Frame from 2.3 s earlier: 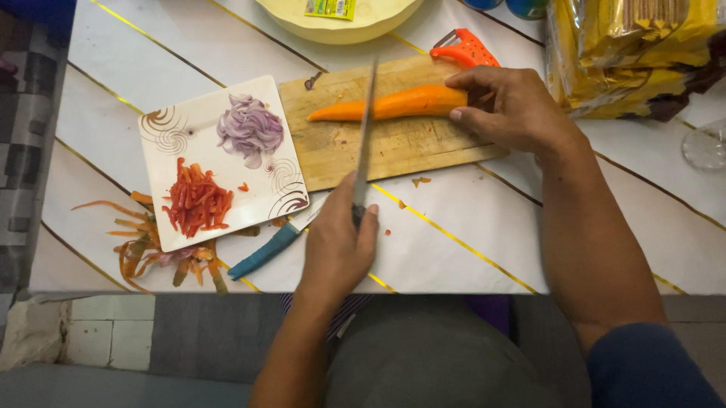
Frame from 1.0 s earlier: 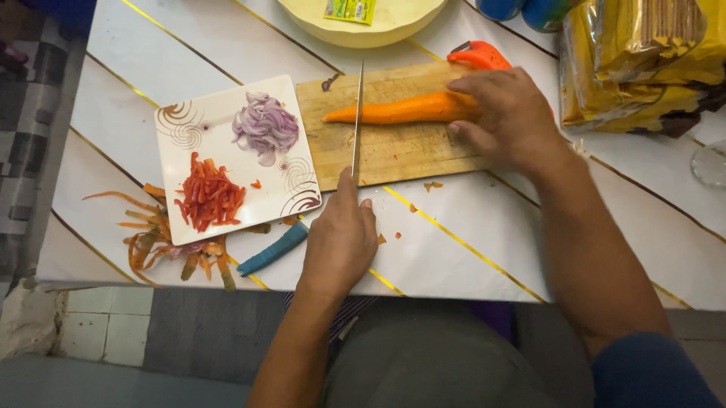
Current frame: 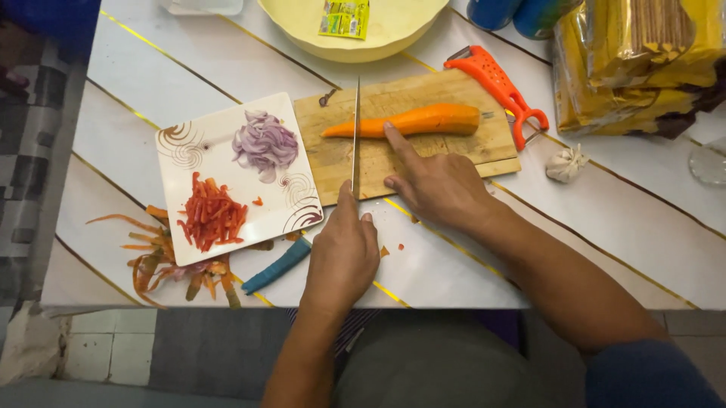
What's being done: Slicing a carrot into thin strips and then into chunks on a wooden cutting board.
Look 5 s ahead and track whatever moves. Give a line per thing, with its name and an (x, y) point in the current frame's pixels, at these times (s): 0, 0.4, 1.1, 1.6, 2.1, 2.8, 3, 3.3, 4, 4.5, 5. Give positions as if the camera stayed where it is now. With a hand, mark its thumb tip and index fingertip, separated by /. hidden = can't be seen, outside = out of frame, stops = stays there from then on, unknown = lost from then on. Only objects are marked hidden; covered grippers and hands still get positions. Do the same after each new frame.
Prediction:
right hand: (392, 182)/(385, 130) (387, 187)/(386, 129) (373, 183)/(384, 126) (377, 178)/(383, 125) (377, 181)/(386, 127) (374, 182)/(387, 128) (374, 182)/(387, 128) (376, 182)/(389, 129) stops

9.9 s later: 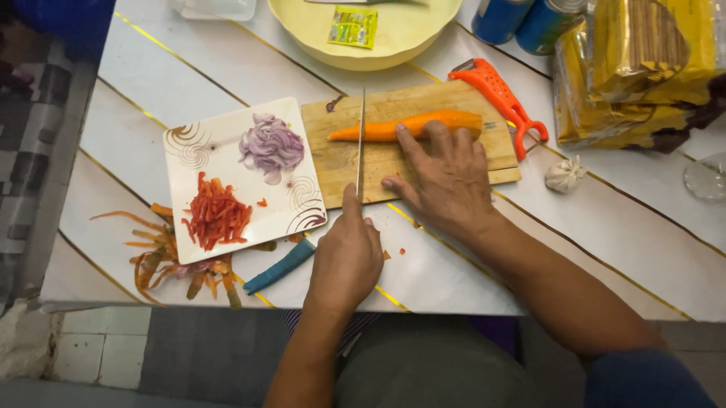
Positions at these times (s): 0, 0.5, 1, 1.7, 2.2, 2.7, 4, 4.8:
peeled carrot: (411, 127) (411, 127) (411, 127) (411, 127) (411, 127) (411, 127) (399, 130) (405, 143)
left hand: (366, 221)/(351, 188) (369, 223)/(355, 188) (369, 223)/(354, 188) (369, 224)/(355, 189) (371, 223)/(357, 189) (370, 222)/(358, 188) (354, 232)/(353, 219) (360, 241)/(359, 223)
right hand: (389, 183)/(399, 129) (384, 189)/(400, 126) (384, 189)/(402, 127) (386, 187)/(402, 127) (387, 183)/(404, 126) (389, 180)/(404, 127) (399, 144)/(389, 130) (409, 152)/(408, 137)

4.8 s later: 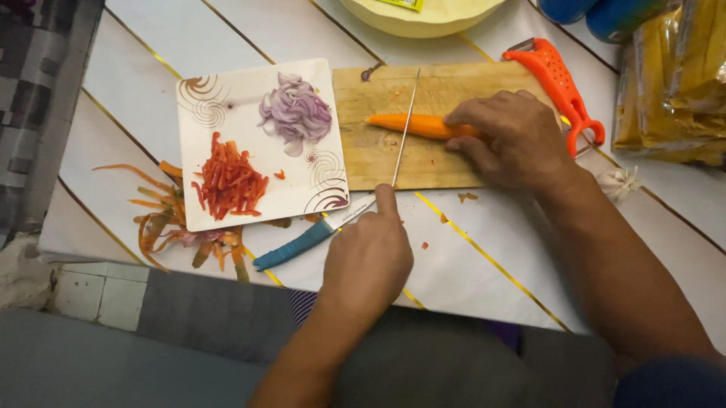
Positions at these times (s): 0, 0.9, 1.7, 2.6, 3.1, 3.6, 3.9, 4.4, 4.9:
large kitchen knife: (403, 145) (403, 133) (397, 160) (437, 155) (441, 149) stops
peeled carrot: (442, 128) (443, 126) (439, 129) (465, 133) (477, 129) stops
left hand: (384, 233)/(384, 213) (387, 203)/(388, 194) (385, 216)/(378, 209) (413, 227)/(414, 222) (410, 236)/(419, 217) (415, 226)/(420, 214) (420, 220)/(419, 210) stops
right hand: (449, 141)/(452, 123) (447, 142)/(453, 131) (449, 146)/(459, 130) (456, 147)/(453, 132) (499, 157)/(514, 97) (520, 155)/(533, 119) (480, 195)/(481, 140) (469, 198)/(485, 134) (460, 199)/(481, 132)

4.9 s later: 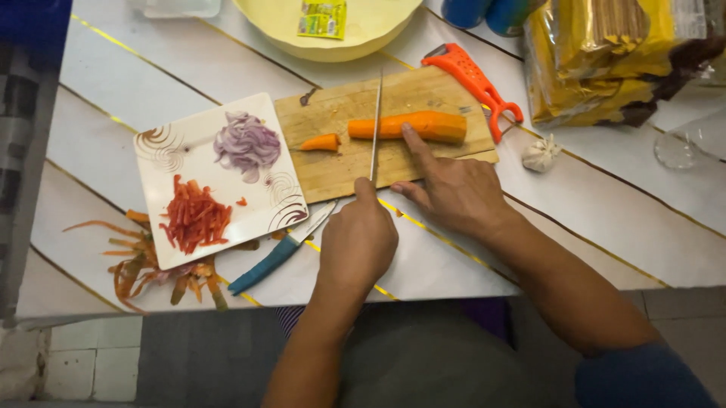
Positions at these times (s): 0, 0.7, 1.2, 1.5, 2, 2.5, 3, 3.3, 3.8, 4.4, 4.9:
left hand: (374, 212)/(371, 206) (369, 217)/(370, 209) (370, 219)/(371, 213) (371, 215)/(371, 207) (367, 201)/(372, 195) (369, 198)/(372, 194) (368, 203)/(375, 196) (371, 201)/(373, 190) (372, 200)/(374, 191) (380, 189)/(375, 182) (370, 180)/(365, 182)
right hand: (402, 189)/(407, 127) (386, 134)/(379, 120) (388, 136)/(386, 118) (388, 136)/(387, 117) (385, 134)/(385, 117) (384, 135)/(387, 123) (388, 135)/(387, 122) (383, 134)/(388, 125) (383, 140)/(394, 121) (384, 147)/(388, 125) (388, 146)/(388, 118)

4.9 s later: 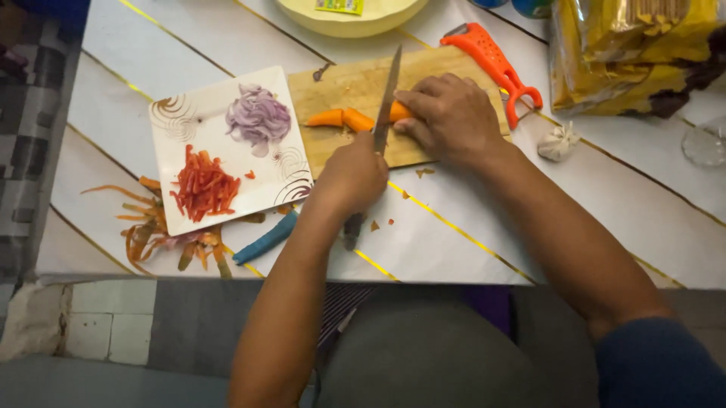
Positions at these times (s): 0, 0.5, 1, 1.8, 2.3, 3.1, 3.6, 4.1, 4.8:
large kitchen knife: (383, 121) (375, 112) (412, 125) (418, 122) (413, 120) (417, 116) stops
peeled carrot: (417, 113) (435, 120) (434, 111) (434, 109) (432, 109) (438, 106) stops
left hand: (375, 157)/(370, 160) (374, 155)/(367, 165) (397, 191)/(395, 191) (397, 190)/(398, 189) (395, 188)/(396, 186) (391, 194)/(396, 180) (399, 187)/(401, 183) stops
right hand: (396, 125)/(398, 95) (435, 138)/(429, 82) (445, 126)/(442, 98) (449, 115)/(447, 92) (448, 114)/(446, 91) (619, 264)/(700, 224) unknown

